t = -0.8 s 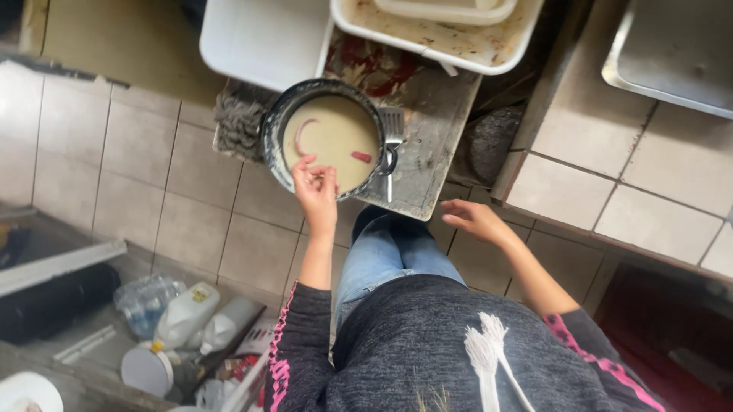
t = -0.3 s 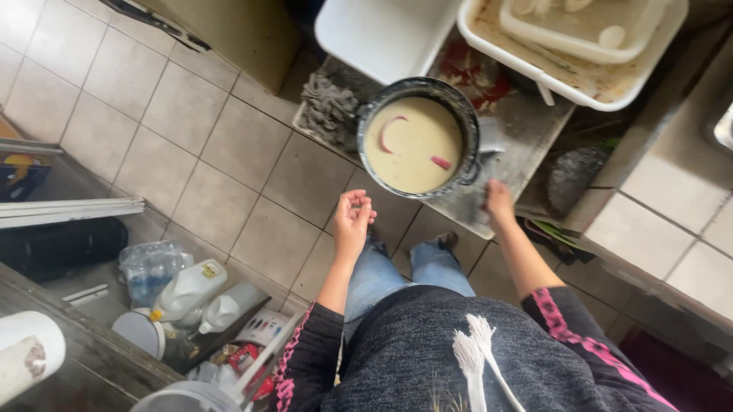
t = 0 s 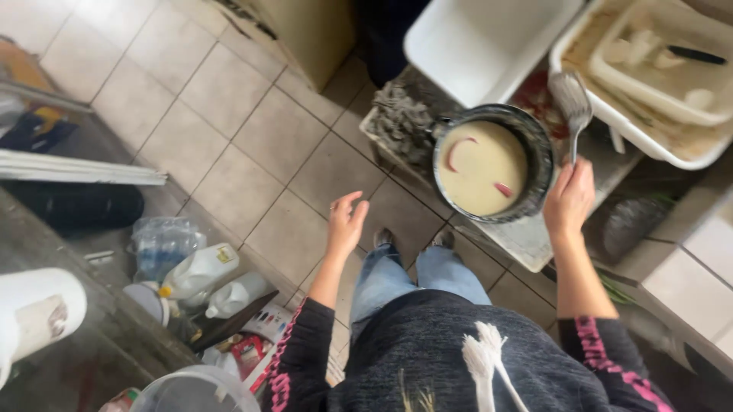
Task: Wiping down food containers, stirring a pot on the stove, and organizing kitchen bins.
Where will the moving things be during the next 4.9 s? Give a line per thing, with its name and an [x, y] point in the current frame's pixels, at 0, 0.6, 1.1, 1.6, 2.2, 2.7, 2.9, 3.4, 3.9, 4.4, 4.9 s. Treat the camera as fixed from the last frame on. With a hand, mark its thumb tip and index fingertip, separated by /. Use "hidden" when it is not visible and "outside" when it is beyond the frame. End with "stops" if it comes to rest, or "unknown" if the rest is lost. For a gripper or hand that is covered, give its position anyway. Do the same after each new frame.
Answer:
slotted metal spatula: [574, 112] [498, 39] hidden hidden hidden hidden hidden hidden hidden hidden hidden
green plastic bin with herb scraps: hidden hidden hidden hidden [642, 300] [642, 300] [642, 300] [642, 300] [642, 300] [619, 285] [602, 273]
left hand: [367, 204]/[360, 193] [323, 287]/[312, 285] [229, 330]/[223, 330] [206, 356]/[205, 359] [249, 317]/[258, 321] [401, 379]/[413, 385] outside [517, 398]/[532, 390] [574, 341]/[564, 331] [562, 288]/[550, 281] [587, 255]/[583, 253]
right hand: [568, 167]/[569, 160] [457, 66]/[472, 61] [278, 186]/[274, 173] [79, 256]/[57, 250] [90, 263]/[83, 258] [262, 297]/[261, 295] [310, 351]/[311, 350] outside outside [602, 330]/[598, 322] [616, 294]/[616, 290]

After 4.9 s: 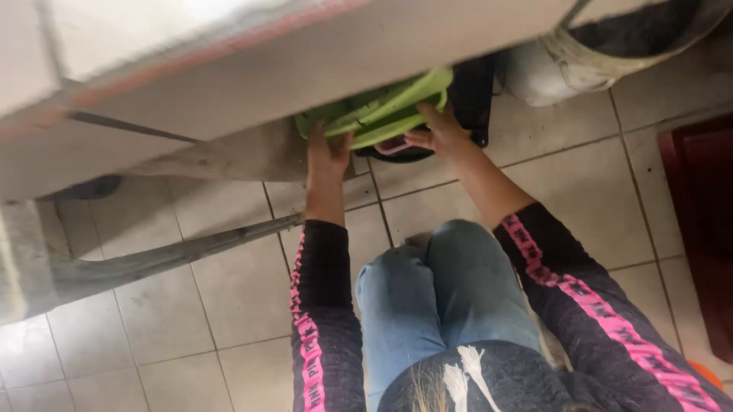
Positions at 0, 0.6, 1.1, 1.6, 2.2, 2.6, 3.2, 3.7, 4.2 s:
green plastic bin with herb scraps: [366, 108] [334, 74] [375, 117] [362, 101] [372, 76] [388, 61] [396, 47] [380, 52] [370, 49]
green plastic bin with bowl and cutlery: [392, 127] [436, 129] [479, 173] [433, 149] [404, 144] [379, 142] stops
black-handled knife: hidden [401, 122] [401, 122] [401, 122] hidden hidden hidden [426, 170] [384, 121]
left hand: [318, 117]/[328, 115] [301, 122]/[311, 110] [333, 152]/[342, 137] [326, 130]/[335, 125] [320, 110]/[331, 105] [328, 99]/[337, 93] [329, 91]/[337, 85] [320, 98]/[334, 92] [318, 121]/[327, 111]
right hand: [417, 104]/[431, 95] [500, 145]/[496, 141] [545, 189]/[533, 180] [480, 144]/[469, 137] [457, 125]/[480, 106] [415, 122]/[405, 111] [391, 97]/[382, 85] [450, 174]/[457, 172] [415, 121]/[418, 118]

